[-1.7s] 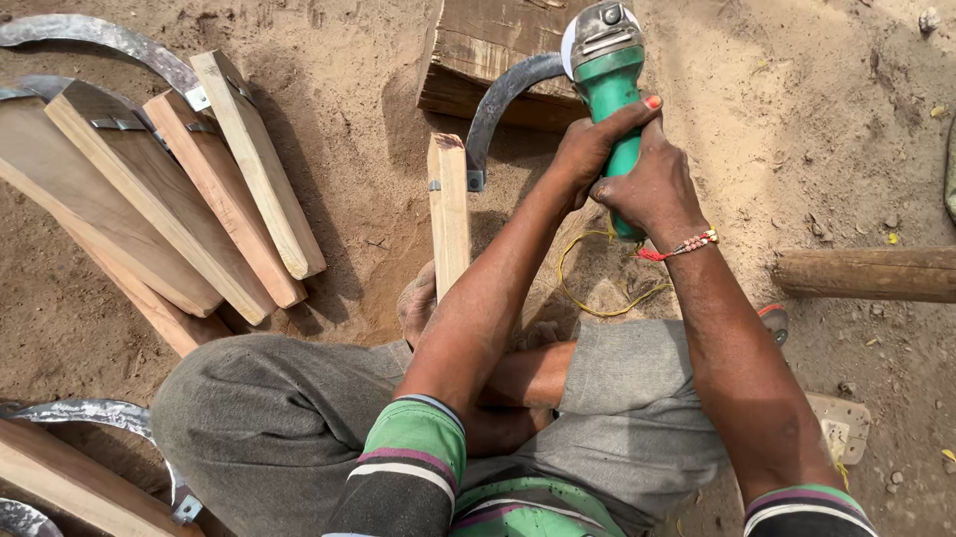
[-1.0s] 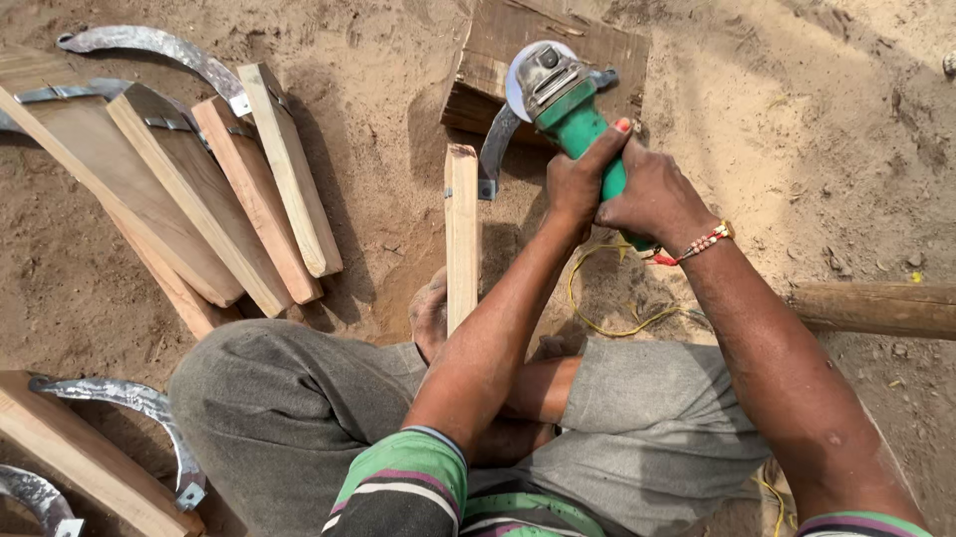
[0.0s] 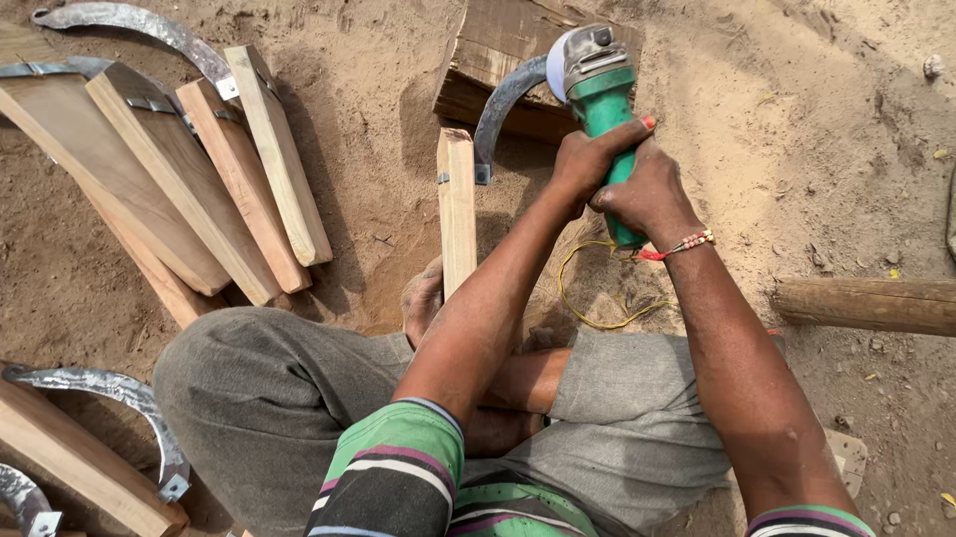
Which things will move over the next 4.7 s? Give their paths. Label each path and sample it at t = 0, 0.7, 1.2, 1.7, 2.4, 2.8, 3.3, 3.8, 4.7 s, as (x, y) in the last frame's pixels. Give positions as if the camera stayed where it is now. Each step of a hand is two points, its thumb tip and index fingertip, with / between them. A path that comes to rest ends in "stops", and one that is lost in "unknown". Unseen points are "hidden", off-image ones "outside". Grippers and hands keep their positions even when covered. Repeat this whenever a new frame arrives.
green angle grinder: (606, 116) (593, 121) (605, 105) (725, 163) (819, 199) (823, 285) (733, 262) (681, 249) (746, 172)
curved blade cutter with wide wooden base: (105, 167) (105, 167) (105, 167) (105, 167) (105, 167) (105, 167) (105, 167) (105, 167) (123, 184)
left hand: (644, 124)/(634, 142) (619, 129)/(611, 151) (652, 126)/(634, 133) (752, 237)/(705, 156) (555, 397)/(518, 338) (499, 416)/(466, 368) outside (335, 435)/(313, 433) (223, 242)/(143, 232)
right hand: (597, 198)/(630, 139) (580, 200)/(608, 159) (599, 195)/(638, 117) (639, 234)/(683, 195) (720, 232)/(768, 184) (752, 288)/(788, 239) (480, 297)/(480, 266) (522, 299)/(527, 270) (687, 236)/(707, 204)

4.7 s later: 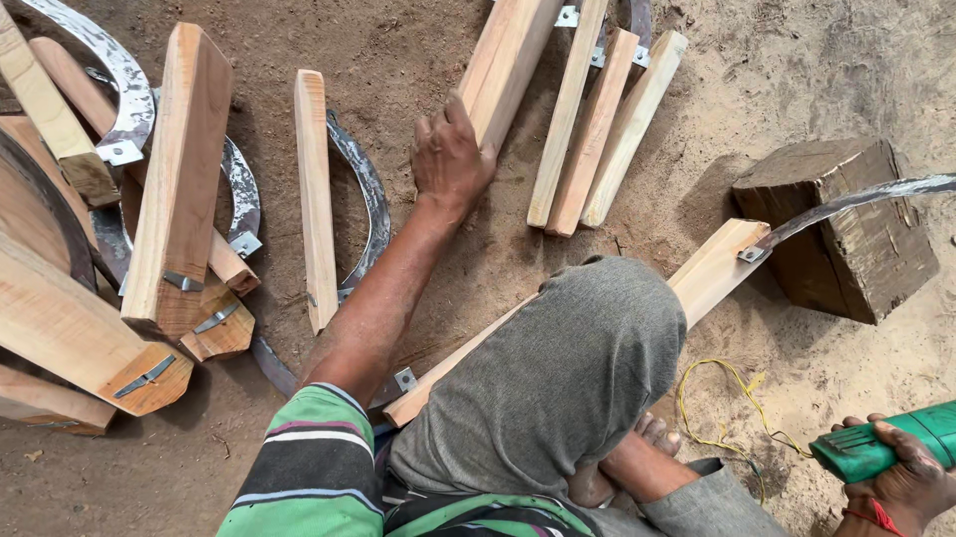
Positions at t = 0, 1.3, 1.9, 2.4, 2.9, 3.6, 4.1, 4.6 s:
green angle grinder: (926, 436) (945, 441) (912, 421) (952, 440) (954, 433) (870, 393) (862, 376) (834, 364)
curved blade cutter with pale wooden base: (707, 277) (707, 277) (707, 277) (668, 279) (672, 310) (730, 391) (728, 395) (730, 400)
curved blade cutter with wide wooden base: (505, 63) (527, 67) stops
left hand: (493, 150)/(454, 96) (611, 233)/(620, 155) (566, 158)/(542, 155) (658, 317)/(647, 243) (682, 334)/(663, 284) (757, 413)/(728, 327) (760, 420)/(717, 323) (769, 410)/(726, 324)
right hand: (829, 440)/(861, 430) (896, 430)/(927, 421) (886, 405)/(880, 396) (889, 426)/(908, 420) (877, 424)/(902, 415) (817, 404)/(861, 390) (801, 387)/(864, 376) (784, 381)/(850, 375)

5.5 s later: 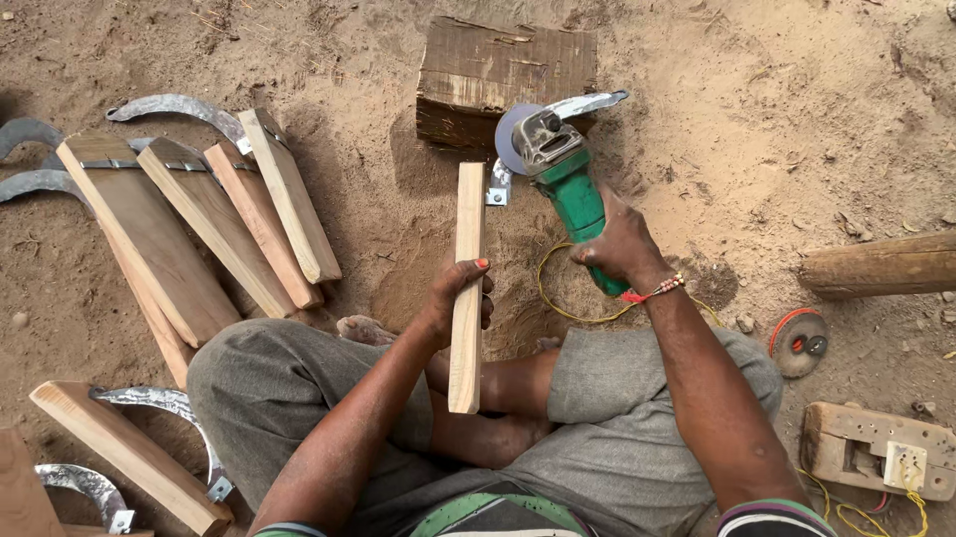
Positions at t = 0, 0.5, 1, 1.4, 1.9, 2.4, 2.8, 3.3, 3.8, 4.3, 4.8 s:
green angle grinder: (571, 191) (571, 195) (578, 186) (574, 196) (592, 164) (573, 186) (598, 163) (602, 147) (625, 123) (641, 125) (626, 158)
curved blade cutter with pale wooden base: (468, 276) (464, 276) (467, 276) (475, 280) (484, 284) (486, 298) (485, 299) (474, 290) (483, 284) (492, 288) (491, 281)
left hand: (483, 265)/(476, 248) (475, 259)/(475, 258) (480, 257)/(480, 260) (491, 262)/(466, 219) (498, 269)/(470, 230) (497, 280)/(487, 261) (497, 287)/(486, 273) (494, 305)/(442, 234) (512, 304)/(448, 237) (520, 305)/(463, 241) (518, 302)/(461, 240)
right hand: (575, 244)/(593, 190) (569, 251)/(586, 194) (574, 248)/(589, 202) (571, 241)/(589, 198) (573, 229)/(599, 186) (566, 233)/(593, 188) (580, 221)/(608, 184) (578, 206)/(614, 162) (601, 182)/(637, 134) (616, 194)/(651, 147) (629, 206)/(655, 150)

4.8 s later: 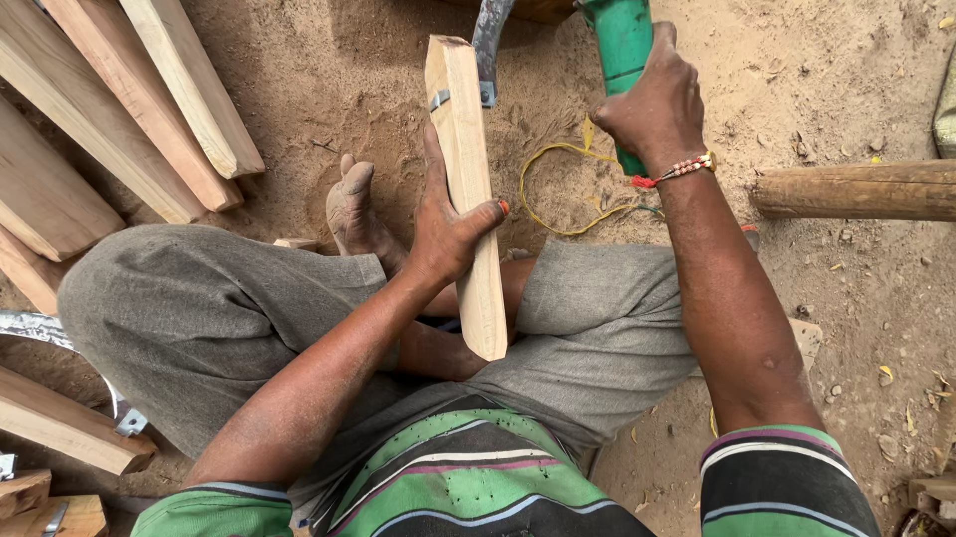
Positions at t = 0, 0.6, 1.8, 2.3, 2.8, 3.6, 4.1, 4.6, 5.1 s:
green angle grinder: (624, 42) (602, 33) (537, 63) (534, 74) (548, 38) (528, 62) (569, 21) (571, 15) (665, 12)
curved blade cutter with pale wooden base: (468, 186) (449, 179) (395, 163) (399, 160) (407, 178) (428, 204) (430, 206) (429, 204) (325, 124)
left hand: (496, 213)/(425, 129) (473, 199)/(411, 113) (411, 155)/(415, 161) (417, 148)/(420, 153) (418, 157)/(430, 170) (429, 177)/(445, 185) (437, 175)/(446, 188) (428, 174)/(440, 181) (275, 42)/(380, 54)
right hand: (617, 104)/(660, 37) (583, 113)/(614, 45) (533, 135)/(553, 76) (529, 136)/(548, 75) (530, 121)/(560, 77) (532, 123)/(563, 75) (546, 99)/(581, 48) (549, 98)/(586, 41) (621, 70)/(634, 33)

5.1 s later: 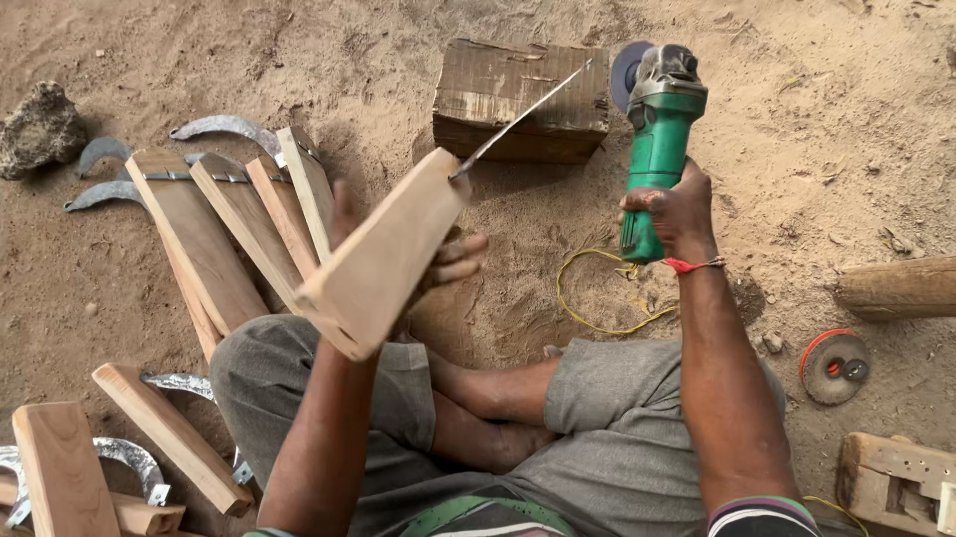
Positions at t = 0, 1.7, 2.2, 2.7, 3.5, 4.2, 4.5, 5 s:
green angle grinder: (660, 146) (633, 131) (596, 156) (653, 159) (590, 116) (608, 127) stops
curved blade cutter with pale wooden base: (385, 246) hidden hidden (357, 103) (449, 177) (470, 192) (474, 191) (450, 204)
right hand: (629, 193)/(641, 164) (615, 183)/(646, 149) (596, 200)/(598, 170) (629, 203)/(646, 176) (580, 177)/(601, 134) (610, 185)/(628, 133) (615, 182)/(630, 128) (619, 181)/(631, 134)

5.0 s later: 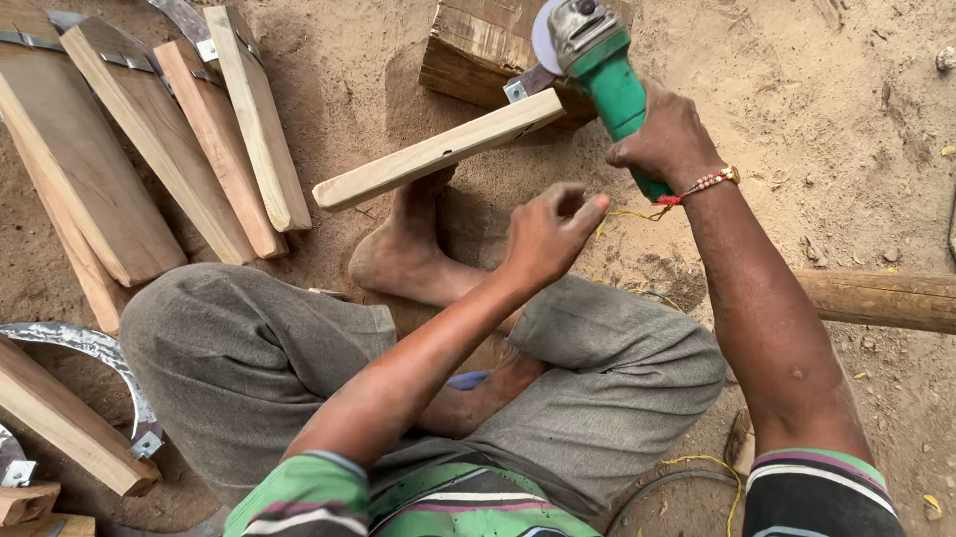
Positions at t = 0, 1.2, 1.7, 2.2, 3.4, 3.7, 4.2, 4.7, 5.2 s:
green angle grinder: (614, 90) (609, 108) (585, 112) (569, 130) (571, 131) (567, 120) (567, 126) (567, 126) (564, 136)
left hand: (594, 195)/(578, 193) (649, 107)/(634, 114) (620, 108)/(610, 114) (593, 93)/(591, 110) (591, 94)/(583, 107) (591, 93)/(583, 107) (588, 95)/(582, 109) (589, 95)/(582, 108) (582, 98)/(584, 109)
right hand: (616, 157)/(636, 109) (765, 322)/(774, 214) (726, 364)/(764, 286) (668, 399)/(685, 352) (669, 397)/(672, 349) (669, 395)/(673, 347) (659, 396)/(680, 351) (658, 399)/(680, 353) (700, 383)/(764, 357)

